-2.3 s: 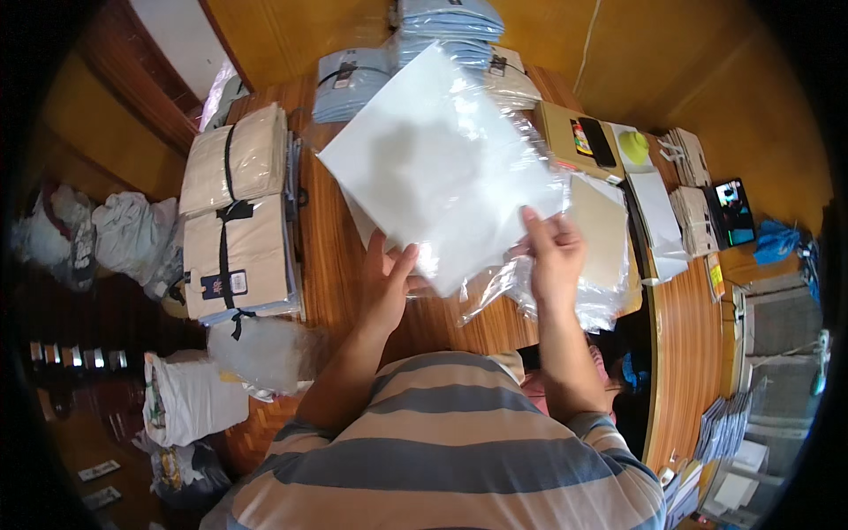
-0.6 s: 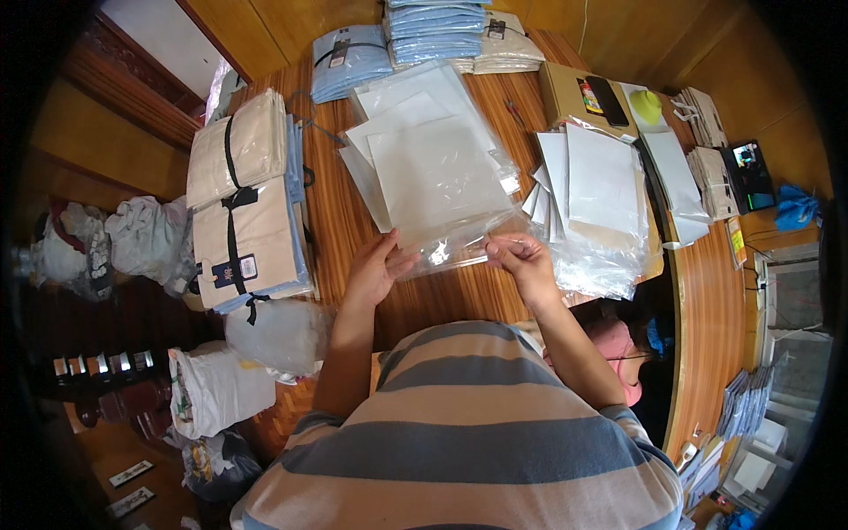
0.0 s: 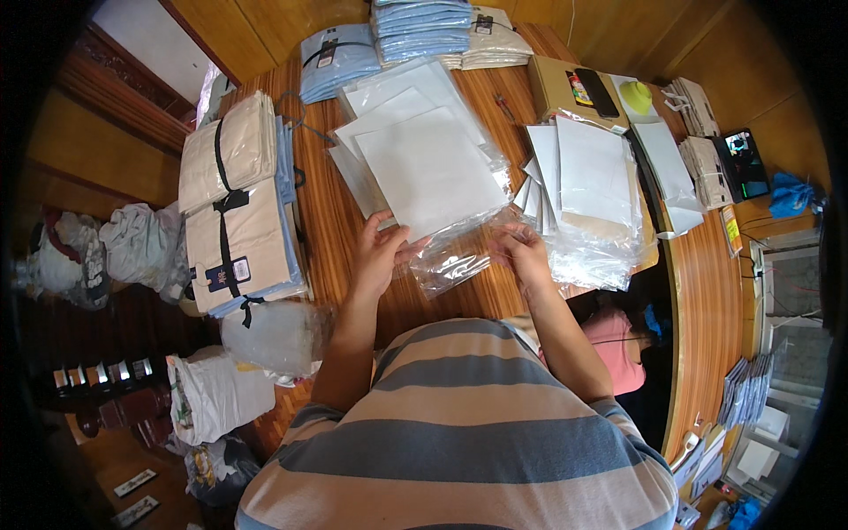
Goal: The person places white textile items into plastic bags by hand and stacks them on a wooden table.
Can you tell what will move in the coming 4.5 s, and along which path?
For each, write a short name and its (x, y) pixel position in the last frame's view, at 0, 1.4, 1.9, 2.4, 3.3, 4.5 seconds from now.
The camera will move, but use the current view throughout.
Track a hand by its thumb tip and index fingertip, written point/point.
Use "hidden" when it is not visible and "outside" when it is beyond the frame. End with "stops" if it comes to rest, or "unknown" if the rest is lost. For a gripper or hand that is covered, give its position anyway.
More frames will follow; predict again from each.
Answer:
white sheet in clear plastic bag: (431, 183) (424, 182) (456, 168) (468, 177) (581, 174) (581, 174)
left hand: (405, 225)/(400, 214) (367, 210)/(356, 177) (411, 200)/(399, 160) (426, 205)/(416, 179) (352, 197)/(351, 198) (330, 200)/(321, 181)
right hand: (503, 227)/(505, 227) (532, 176)/(520, 178) (530, 176)/(526, 177) (556, 256)/(527, 245) (599, 205)/(616, 194) (464, 194)/(465, 201)

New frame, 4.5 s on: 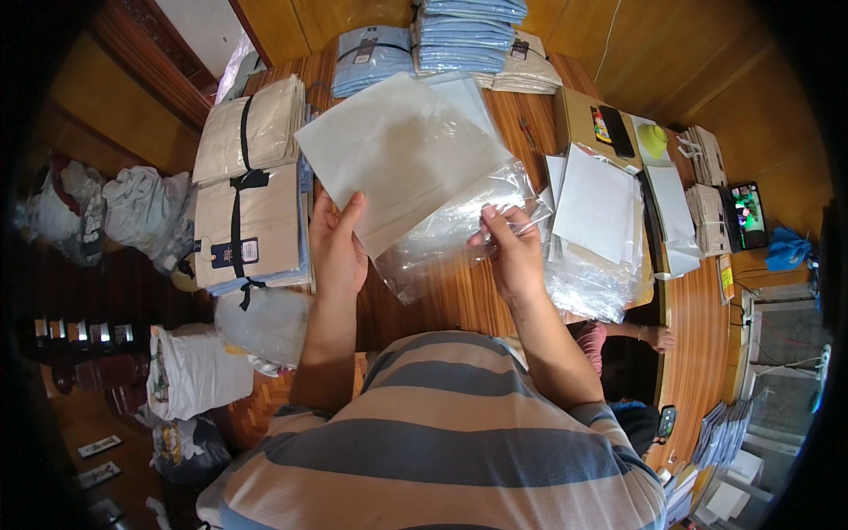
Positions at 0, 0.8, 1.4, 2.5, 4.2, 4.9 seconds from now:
white sheet in clear plastic bag: (404, 170) (588, 176) (591, 202) (593, 203) hidden hidden
white sheet in clear plastic bag: hidden (438, 134) (393, 160) (433, 158) (598, 210) (598, 210)
white sheet in clear plastic bag: hidden hidden hidden hidden (386, 169) (428, 183)
left hand: (357, 196)/(349, 176) (428, 173)/(415, 167) (361, 194)/(364, 189) (398, 215)/(385, 177) (340, 198)/(344, 194) (406, 213)/(410, 195)
right hand: (487, 211)/(486, 218) (622, 217)/(624, 216) (613, 224)/(622, 223) (589, 231)/(562, 240) (471, 241)/(484, 219) (502, 223)/(499, 223)

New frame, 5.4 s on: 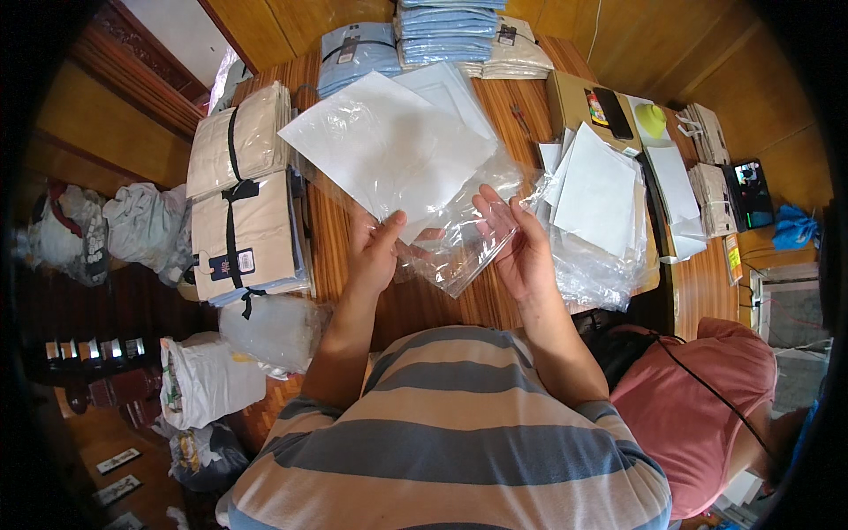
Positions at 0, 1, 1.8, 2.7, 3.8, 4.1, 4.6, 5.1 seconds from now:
white sheet in clear plastic bag: (395, 156) (383, 139) (602, 192) (596, 190) (596, 190) (596, 190) hidden hidden
white sheet in clear plastic bag: hidden hidden (420, 147) (377, 148) (400, 162) (459, 172) (607, 199) (592, 190)
white sheet in clear plastic bag: hidden hidden hidden hidden hidden hidden (441, 136) (379, 170)
left hand: (404, 212)/(388, 178) (403, 223)/(382, 181) (389, 168)/(368, 156) (341, 179)/(347, 170) (362, 198)/(374, 187) (409, 201)/(409, 189) (403, 163)/(383, 149) (367, 231)/(363, 204)
right hand: (515, 204)/(512, 201) (501, 206)/(502, 192) (638, 223)/(636, 227) (498, 230)/(516, 199) (482, 207)/(483, 204) (570, 205)/(536, 186) (636, 225)/(641, 224) (523, 226)/(520, 192)

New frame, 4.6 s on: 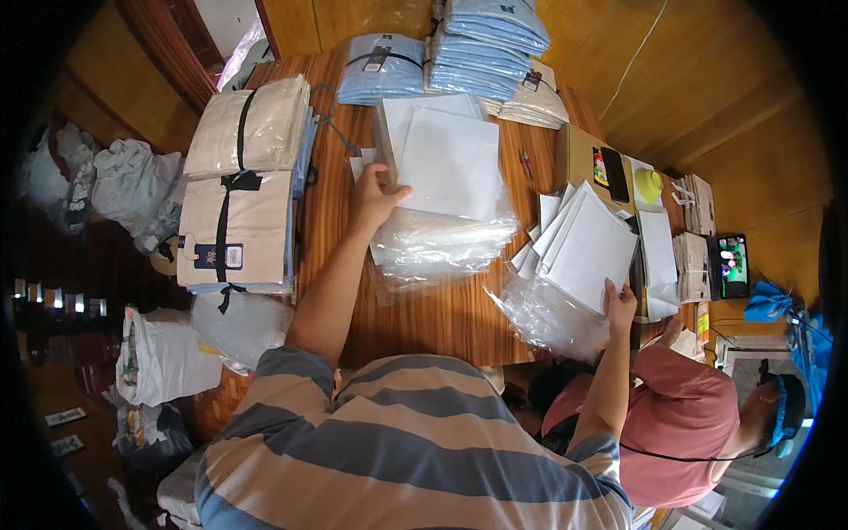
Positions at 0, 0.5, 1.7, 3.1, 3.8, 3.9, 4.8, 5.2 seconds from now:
white sheet in clear plastic bag: (448, 172) (386, 197) (394, 154) (574, 258) (574, 258) (574, 258) hidden hidden
white sheet in clear plastic bag: hidden hidden hidden (401, 184) (381, 193) (378, 187) (544, 206) (574, 248)
left hand: (403, 189)/(386, 171) (361, 254)/(359, 224) (397, 239)/(382, 191) (380, 210)/(373, 198) (365, 234)/(357, 198) (368, 238)/(361, 197) (428, 227)/(416, 196) (387, 192)/(374, 191)
right hand: (612, 283)/(616, 282) (513, 276)/(513, 242) (522, 225)/(519, 240) (525, 267)/(531, 261) (471, 253)/(472, 243) (471, 252)/(474, 243) (585, 247)/(586, 246) (592, 278)/(606, 278)

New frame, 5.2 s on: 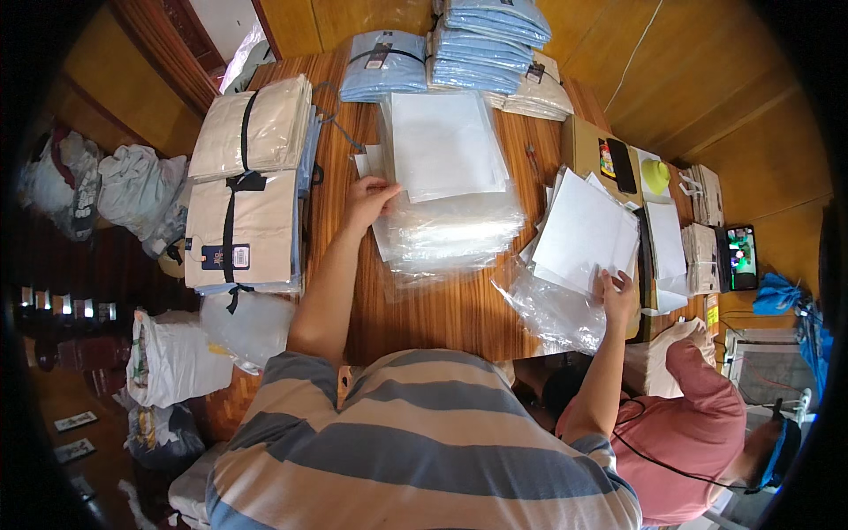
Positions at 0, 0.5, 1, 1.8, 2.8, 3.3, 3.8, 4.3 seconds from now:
white sheet in clear plastic bag: (445, 154) (443, 157) (418, 171) (449, 187) (556, 204) (583, 239) stops
white sheet in clear plastic bag: hidden hidden hidden hidden (440, 151) (413, 166) (441, 182) (443, 184)
left hand: (394, 188)/(382, 188) (395, 174)/(384, 177) (384, 217)/(375, 190) (411, 222)/(404, 194) (487, 224)/(488, 201) (384, 188)/(369, 175) (399, 220)/(388, 188) (414, 233)/(400, 199)
right hand: (602, 272)/(616, 271) (553, 259)/(571, 247) (500, 262)/(486, 235) (497, 235)/(484, 229) (614, 249)/(611, 245) (611, 282)/(628, 281) (501, 250)/(487, 229) (516, 246)/(512, 241)

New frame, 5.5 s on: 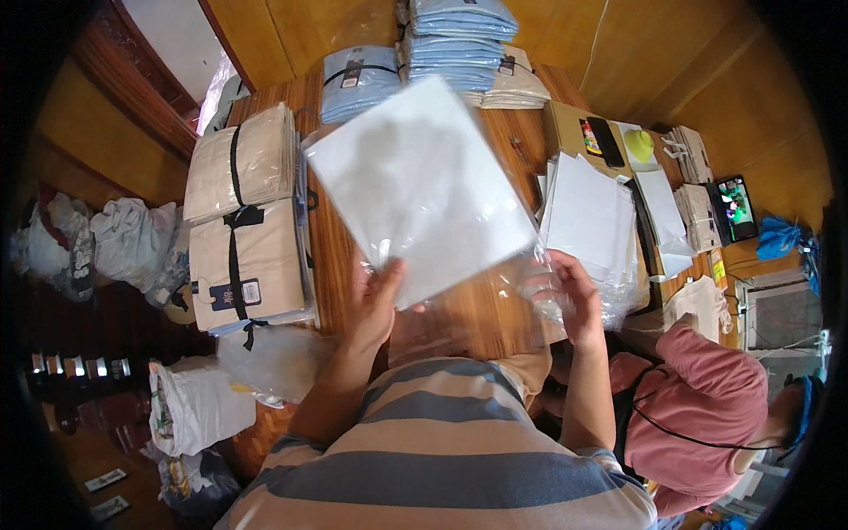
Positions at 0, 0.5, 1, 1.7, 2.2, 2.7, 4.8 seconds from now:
white sheet in clear plastic bag: (421, 199) (596, 224) (582, 230) (582, 230) (582, 230) (582, 230) hidden
white sheet in clear plastic bag: hidden (437, 153) (399, 205) (436, 203) (445, 211) (449, 220) (587, 219)
left hand: (403, 263)/(383, 230) (407, 181)/(383, 165) (377, 249)/(377, 230) (402, 222)/(399, 217) (408, 230)/(414, 229) (414, 249)/(409, 239) (389, 187)/(371, 184)
right hand: (590, 291)/(546, 256) (618, 257)/(615, 260) (587, 280)/(590, 272) (501, 257)/(489, 257) (503, 252)/(515, 241) (497, 233)/(504, 232) (619, 242)/(627, 242)

